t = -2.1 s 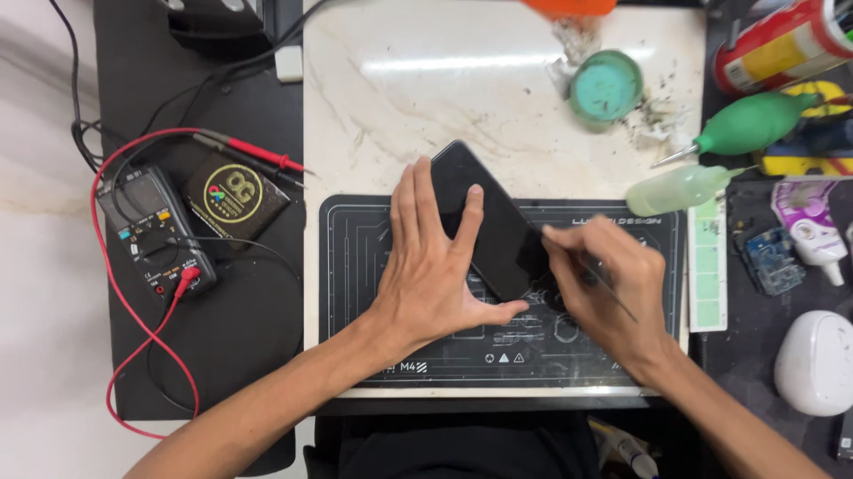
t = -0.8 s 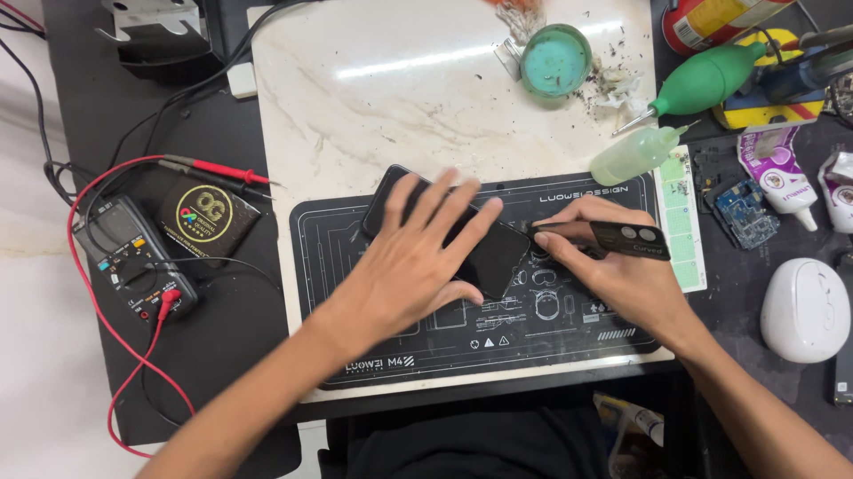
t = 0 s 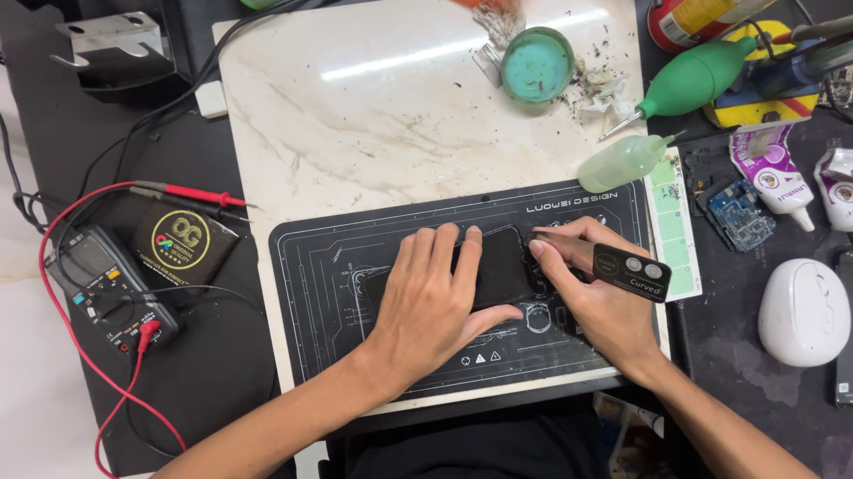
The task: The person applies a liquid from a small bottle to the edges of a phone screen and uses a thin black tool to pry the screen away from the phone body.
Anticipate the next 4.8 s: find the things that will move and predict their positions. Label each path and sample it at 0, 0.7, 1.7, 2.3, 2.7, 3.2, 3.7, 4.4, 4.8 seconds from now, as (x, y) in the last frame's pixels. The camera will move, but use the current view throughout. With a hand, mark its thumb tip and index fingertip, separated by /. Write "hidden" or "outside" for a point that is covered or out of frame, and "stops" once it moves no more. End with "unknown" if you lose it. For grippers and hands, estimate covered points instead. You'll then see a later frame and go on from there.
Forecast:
thin black pry tool: (606, 263) (597, 267) (577, 269) (596, 257) (589, 238) (597, 227) (637, 255) (646, 259) (644, 258)
left hand: (515, 320)/(471, 234) (514, 318)/(469, 236) (511, 316)/(467, 233) (512, 315)/(467, 232) (509, 314)/(467, 232) (500, 322)/(472, 232) (504, 320)/(489, 245) (507, 317)/(500, 260) (506, 319)/(500, 263)
right hand: (536, 249)/(538, 241) (529, 250)/(531, 238) (522, 241)/(522, 228) (527, 238)/(528, 229) (526, 231)/(522, 218) (530, 235)/(526, 225) (557, 261)/(548, 244) (567, 275)/(556, 258) (565, 281)/(554, 261)

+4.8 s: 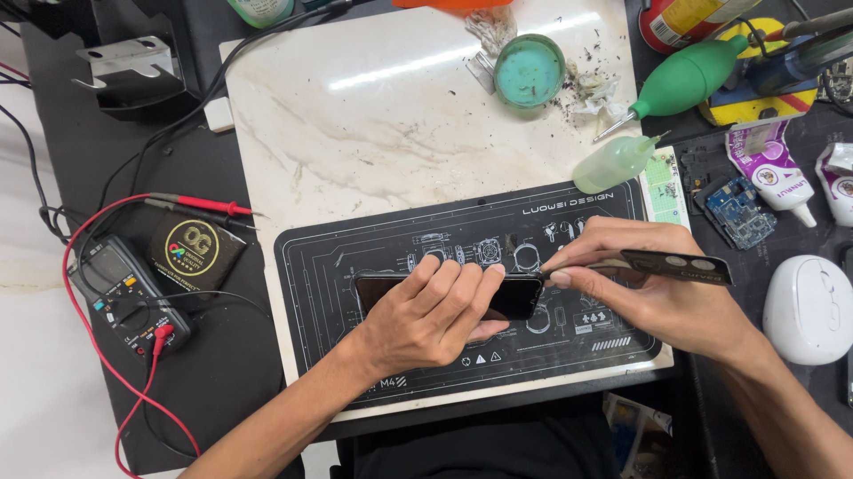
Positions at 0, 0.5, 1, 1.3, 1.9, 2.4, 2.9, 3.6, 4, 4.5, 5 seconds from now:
black smartphone: (449, 297) (449, 297) (448, 293) (451, 293) (449, 296) (448, 295) (438, 295) (443, 292) (445, 292) (439, 270) (441, 273)
thin black pry tool: (641, 263) (642, 265) (636, 275) (619, 277) (578, 292) (574, 282) (593, 270) (588, 241) (593, 246) (634, 256) (640, 267)
left hand: (506, 324)/(497, 269) (506, 325)/(497, 270) (508, 334)/(480, 249) (512, 327)/(470, 251) (511, 329)/(470, 252) (509, 329)/(468, 251) (497, 342)/(471, 252) (499, 343)/(476, 249) (502, 341)/(478, 249) (506, 300)/(456, 226) (480, 296)/(431, 221)
right hand: (562, 286)/(550, 266) (563, 286)/(550, 268) (556, 265)/(550, 248) (546, 262)/(546, 250) (525, 264)/(524, 256) (522, 256)/(519, 245) (527, 260)/(525, 247) (526, 254)/(519, 243) (532, 254)/(528, 244) (562, 251)/(557, 237) (565, 260)/(562, 241)

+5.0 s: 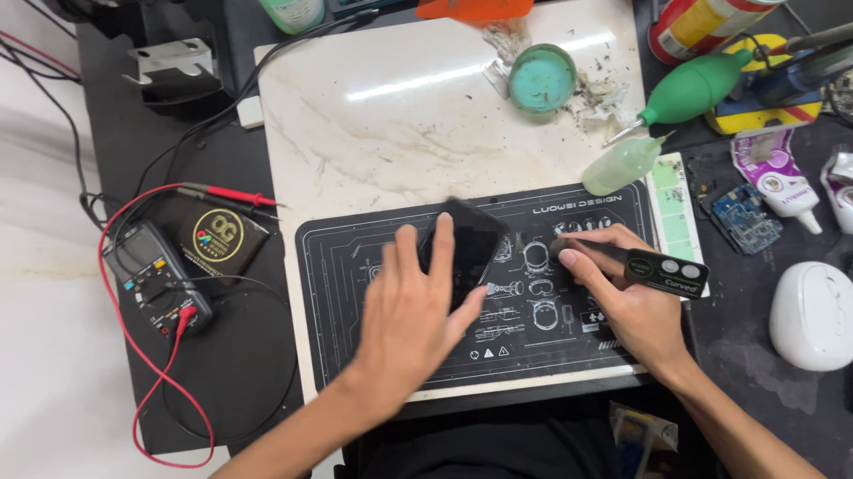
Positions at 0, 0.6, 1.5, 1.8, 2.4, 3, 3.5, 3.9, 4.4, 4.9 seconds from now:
black smartphone: (446, 269) (476, 292) (492, 282) (495, 283) (500, 281) (498, 281) (490, 285) (422, 262) (433, 258) (460, 265)
thin black pry tool: (637, 265) (615, 282) (609, 297) (587, 315) (539, 236) (547, 230) (556, 208) (561, 212) (581, 232) (664, 346)
left hand: (483, 292)/(438, 219) (487, 399)/(472, 249) (522, 378)/(481, 241) (522, 374)/(473, 244) (518, 373)/(472, 246) (516, 372)/(474, 250) (493, 378)/(472, 248) (425, 340)/(392, 224) (453, 291)/(436, 217) (494, 288)/(466, 281)
right hand: (566, 258)/(562, 241) (542, 275)/(541, 257) (544, 286)/(543, 271) (540, 287)/(541, 272) (489, 216)/(491, 208) (493, 213)/(493, 203) (496, 213)/(497, 204) (499, 219)/(504, 215) (515, 236)/(516, 228) (558, 298)/(561, 269)

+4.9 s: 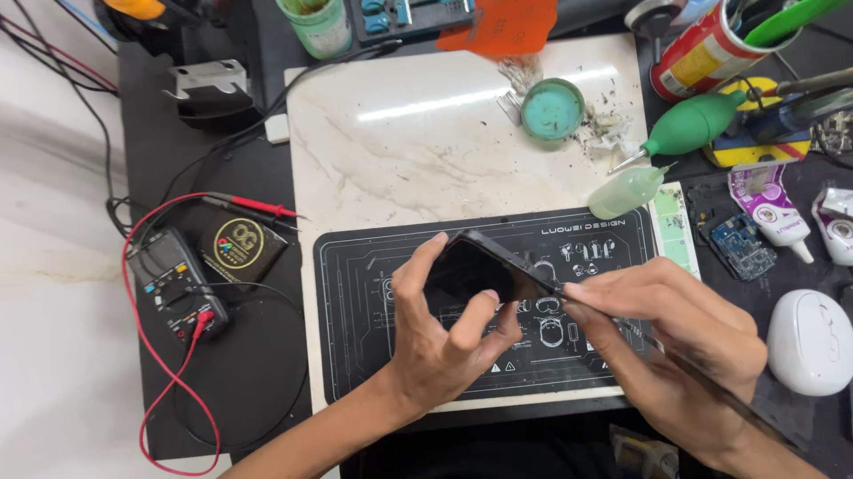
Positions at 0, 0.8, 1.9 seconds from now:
black smartphone: (482, 282) (473, 300) (454, 286)
thin black pry tool: (680, 362) (638, 389) (564, 362)
left hand: (512, 307)/(490, 295) (517, 310)/(488, 317) (507, 278)/(478, 251)
right hand: (577, 315)/(581, 286) (557, 328)/(574, 316) (516, 289)/(524, 286)

